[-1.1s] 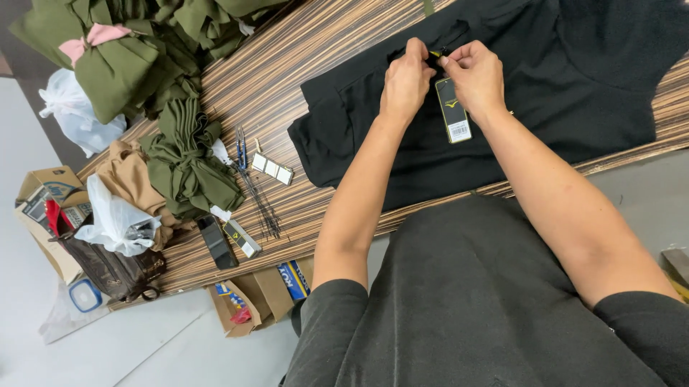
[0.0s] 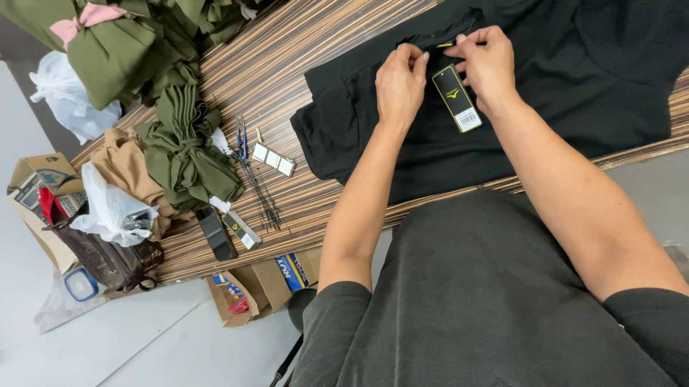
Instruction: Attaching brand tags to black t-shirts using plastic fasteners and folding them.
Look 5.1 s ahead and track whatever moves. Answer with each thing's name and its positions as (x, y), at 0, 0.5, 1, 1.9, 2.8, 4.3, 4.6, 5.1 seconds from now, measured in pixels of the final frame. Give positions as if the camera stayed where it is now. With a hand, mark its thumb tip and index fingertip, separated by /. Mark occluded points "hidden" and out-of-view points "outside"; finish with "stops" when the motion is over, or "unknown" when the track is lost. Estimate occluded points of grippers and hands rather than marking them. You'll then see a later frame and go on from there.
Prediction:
left hand: (423, 54)/(420, 62) (441, 50)/(439, 55) (420, 62)/(420, 70) (437, 60)/(433, 62) (450, 43)/(451, 40) (448, 52)/(446, 47) (450, 53)/(448, 49) (452, 45)/(449, 48)
right hand: (461, 36)/(467, 44) (449, 45)/(460, 44) (444, 43)/(460, 44) (443, 46)/(458, 45) (447, 52)/(462, 51) (448, 54)/(452, 54) stops

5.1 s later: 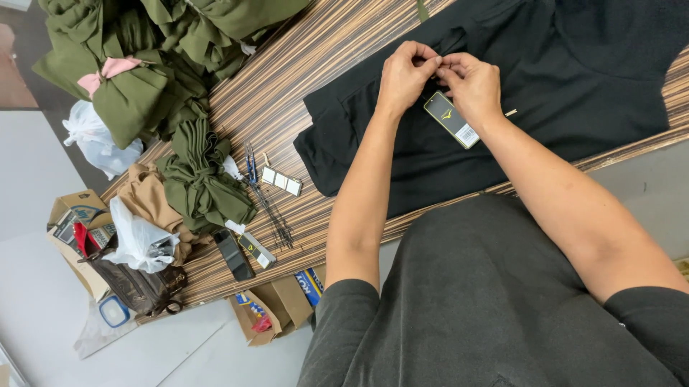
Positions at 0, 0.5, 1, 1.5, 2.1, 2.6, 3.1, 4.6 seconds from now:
left hand: (437, 59)/(435, 63) (446, 57)/(433, 43) (449, 61)/(439, 44) (450, 65)/(440, 51) (449, 66)/(440, 52) (448, 65)/(437, 55) (448, 67)/(438, 57) (337, 220)/(334, 216)
right hand: (438, 67)/(436, 65) (446, 66)/(451, 68) (453, 67)/(450, 65) (454, 67)/(451, 67) (454, 69)/(450, 69) (451, 68)/(449, 71) (452, 70)/(450, 66) (490, 196)/(487, 184)

